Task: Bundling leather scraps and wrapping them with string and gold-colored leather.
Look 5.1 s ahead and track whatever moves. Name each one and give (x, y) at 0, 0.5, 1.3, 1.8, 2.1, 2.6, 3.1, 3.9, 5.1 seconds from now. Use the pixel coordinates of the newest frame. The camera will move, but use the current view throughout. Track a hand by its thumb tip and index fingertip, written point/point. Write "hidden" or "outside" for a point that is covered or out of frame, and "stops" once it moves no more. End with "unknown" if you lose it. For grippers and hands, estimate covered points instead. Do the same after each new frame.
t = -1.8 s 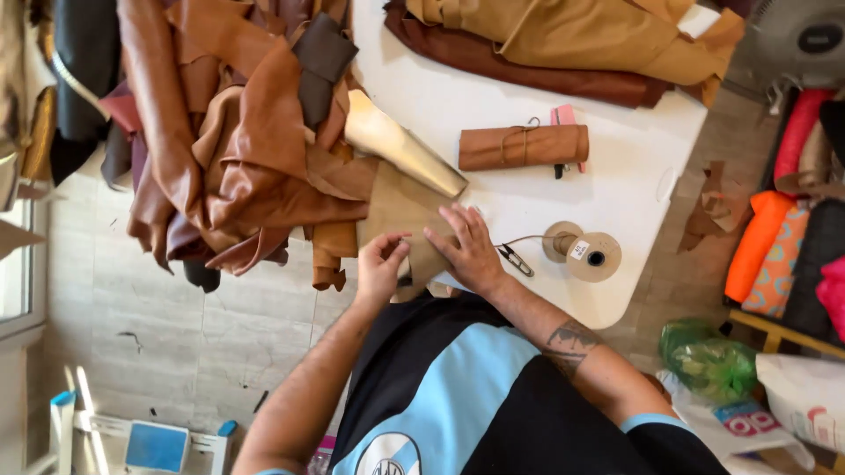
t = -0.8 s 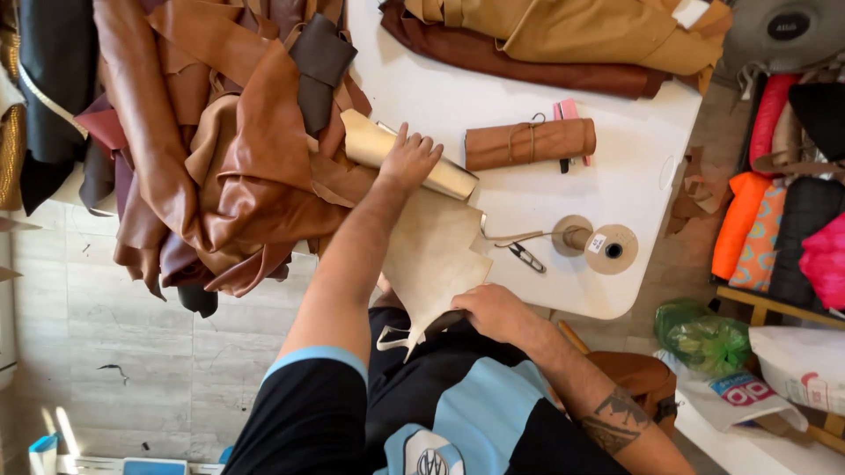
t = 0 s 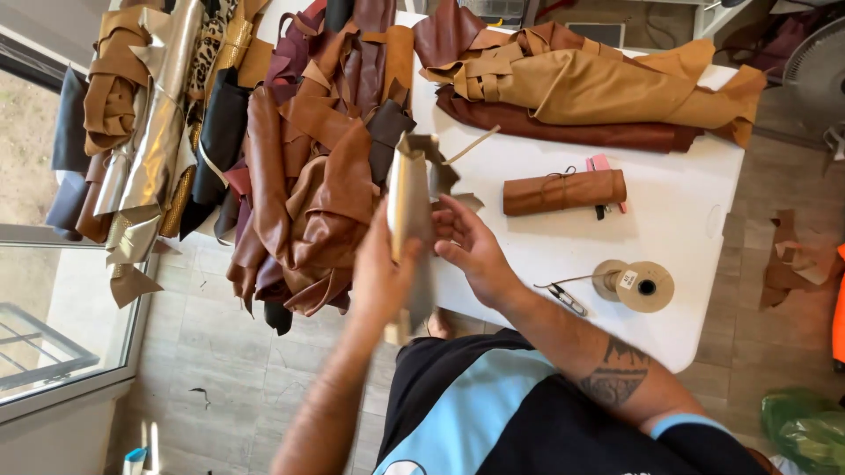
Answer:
gold metallic leather piece: (412, 224) (450, 239) (450, 228) (477, 301) (477, 276) (476, 280) (464, 245) (469, 274) (480, 278)
left hand: (415, 242)/(386, 196) (426, 286)/(399, 242) (461, 269)/(421, 195) (458, 294)/(471, 282) (453, 305)/(449, 251) (428, 305)/(436, 256) (441, 234)/(439, 202) (478, 357)/(485, 322) (512, 379)/(503, 349)
right hand: (435, 244)/(441, 198) (435, 226)/(426, 190) (462, 261)/(463, 204) (485, 331)/(465, 288) (494, 311)/(498, 265) (503, 293)/(511, 300) (480, 288)/(482, 292) (497, 347)/(506, 342) (515, 347)/(522, 327)

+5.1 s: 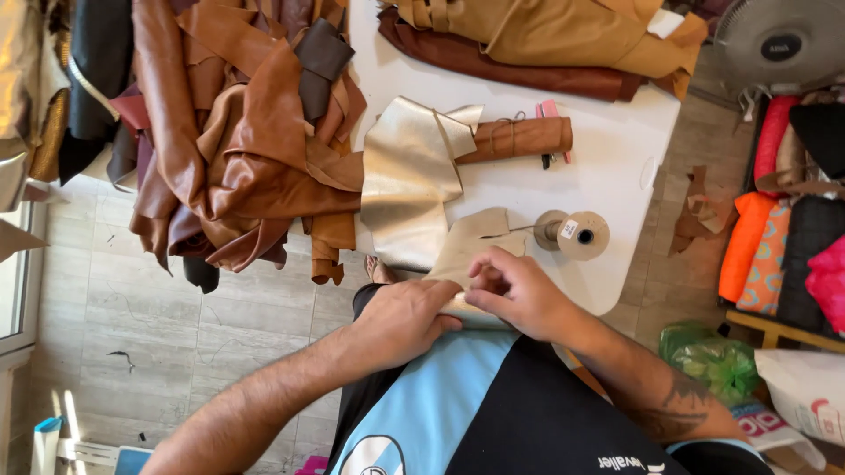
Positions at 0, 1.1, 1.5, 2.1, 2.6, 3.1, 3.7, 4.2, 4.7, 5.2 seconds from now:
gold metallic leather piece: (429, 224) (414, 230) (413, 210) (409, 199) (411, 214) (411, 217) (404, 221) (406, 226) (455, 253) (632, 71)
left hand: (462, 327)/(452, 297) (443, 324)/(437, 300) (436, 284)/(453, 229) (456, 256)/(492, 231) (446, 316)/(451, 259) (451, 302)/(434, 262) (414, 302)/(413, 287) (438, 304)/(426, 283) (400, 282)/(395, 251) outside
right hand: (465, 295)/(472, 274) (462, 290)/(455, 270) (450, 245)/(455, 256) (456, 266)/(448, 265) (454, 286)/(461, 295) (439, 290)/(462, 281) (437, 300)/(445, 283) (425, 295)/(437, 292) (465, 239)/(457, 248) (748, 104)/(714, 77)

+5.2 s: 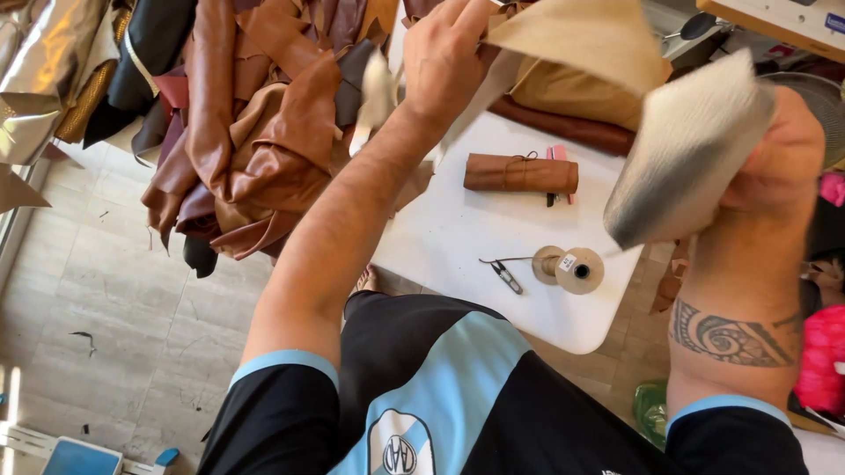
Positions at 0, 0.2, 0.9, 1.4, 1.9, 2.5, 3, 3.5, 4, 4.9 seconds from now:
gold metallic leather piece: (647, 119) (515, 178) (463, 232) (453, 174) (474, 196) (401, 160) (399, 159) (433, 188) (455, 160) (469, 168)
left hand: (471, 34)/(475, 31) (431, 120)/(426, 123) (433, 241)/(388, 187) (459, 212)/(426, 140) (450, 263)/(440, 231) (367, 218)/(346, 200) (331, 125)/(327, 119) (401, 236)/(418, 113) (421, 136)/(449, 115) (444, 225)/(440, 134)
right hand: (742, 158)/(715, 134) (546, 240)/(562, 245) (449, 202)/(443, 194) (482, 170)/(473, 156) (498, 170)/(516, 138) (445, 205)/(443, 148) (452, 227)/(425, 136) (459, 205)/(443, 167) (443, 184)/(455, 139) (489, 163)/(480, 148)

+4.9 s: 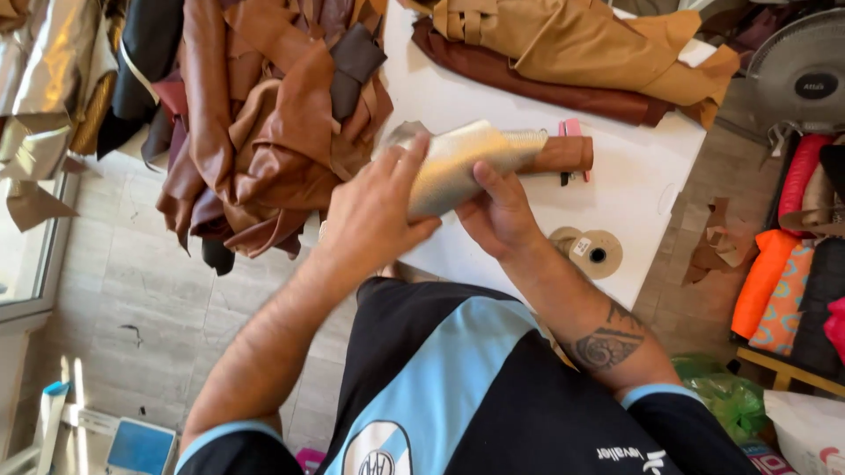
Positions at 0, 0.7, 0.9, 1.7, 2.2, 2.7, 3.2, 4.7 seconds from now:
gold metallic leather piece: (456, 165) (437, 217) (460, 222) (468, 257) (467, 247) (420, 315) (456, 245) (435, 208)
left hand: (433, 226)/(421, 132) (453, 218)/(445, 157) (443, 200)/(444, 155) (464, 245)/(482, 235) (462, 221)/(477, 212) (480, 318)/(471, 305) (429, 249)/(356, 188) (435, 227)/(434, 167)
right hand: (477, 158)/(468, 141) (432, 196)/(433, 182) (449, 197)/(437, 161) (447, 188)/(421, 217) (464, 200)/(446, 197) (464, 340)/(460, 273) (483, 250)/(468, 248) (486, 228)/(461, 222)

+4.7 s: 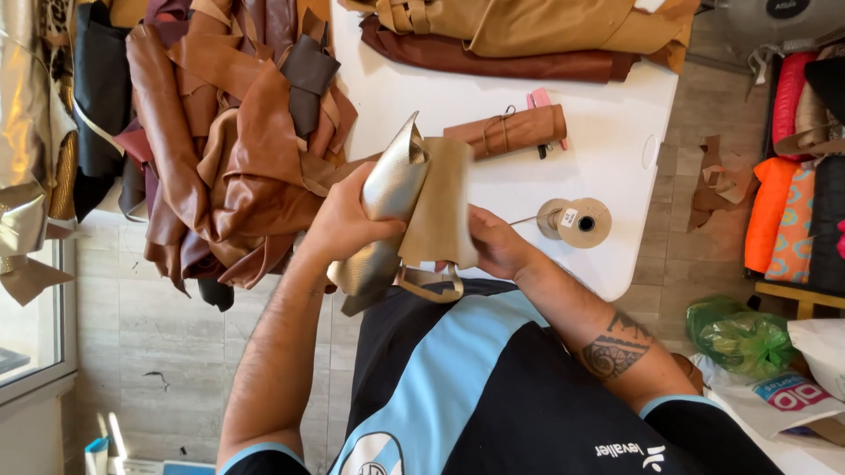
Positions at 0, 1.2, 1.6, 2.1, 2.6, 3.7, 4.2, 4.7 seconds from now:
gold metallic leather piece: (403, 211) (436, 239) (449, 225) (408, 206) (422, 211) stops
length of brown string: hidden hidden hidden hidden hidden (507, 217) (473, 227) (469, 256)
left hand: (408, 230)/(396, 170) (435, 263)/(438, 192) (444, 254)/(446, 216) (435, 232)/(451, 183) (542, 236)/(559, 214) (466, 220)/(467, 219) (423, 245)/(426, 245) (433, 265)/(443, 267)
right hand: (460, 221)/(435, 219) (456, 224)/(444, 222) (461, 230)/(464, 226) (557, 239)/(592, 208) (594, 252)/(592, 203) (528, 283)/(529, 284) (509, 250)/(510, 249) (495, 227)/(493, 233)

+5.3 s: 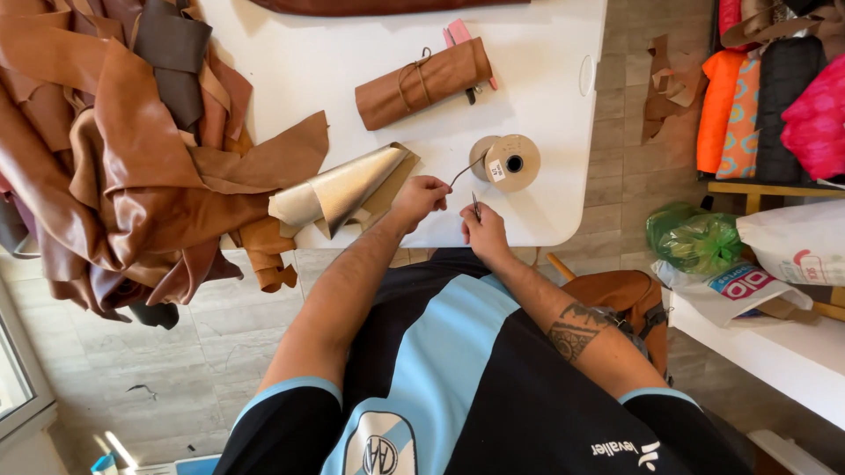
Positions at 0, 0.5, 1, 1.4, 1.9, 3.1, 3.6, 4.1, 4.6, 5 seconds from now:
gold metallic leather piece: (346, 189) (346, 189) (346, 189) (346, 189) (346, 189) (333, 248) (343, 241) (355, 243) (352, 267) (354, 256)
small metal thread snips: (477, 208) (458, 199) (464, 198) (416, 210) (416, 210) (416, 210) (416, 210) (416, 210) (416, 210) hidden
length of brown string: (446, 189) (447, 197) (438, 205) (396, 217) (359, 195) (386, 228) (354, 206) (357, 222) (360, 238) (395, 224)
left hand: (448, 189)/(449, 192) (452, 197)/(449, 204) (440, 205)/(439, 207) (370, 175)/(367, 168) (344, 150)/(331, 129) (346, 272)/(333, 245) (356, 253)/(352, 257) (322, 254)/(330, 252) (359, 263)/(361, 264) (385, 244)/(387, 246)
right hand: (466, 208)/(461, 215) (455, 184)/(452, 206) (452, 199)/(461, 187) (410, 233)/(404, 238) (385, 240)/(380, 250) (397, 229)/(395, 225) (373, 207)/(379, 206) (404, 199)/(409, 202) (359, 238)/(373, 237) (395, 231)/(400, 232)

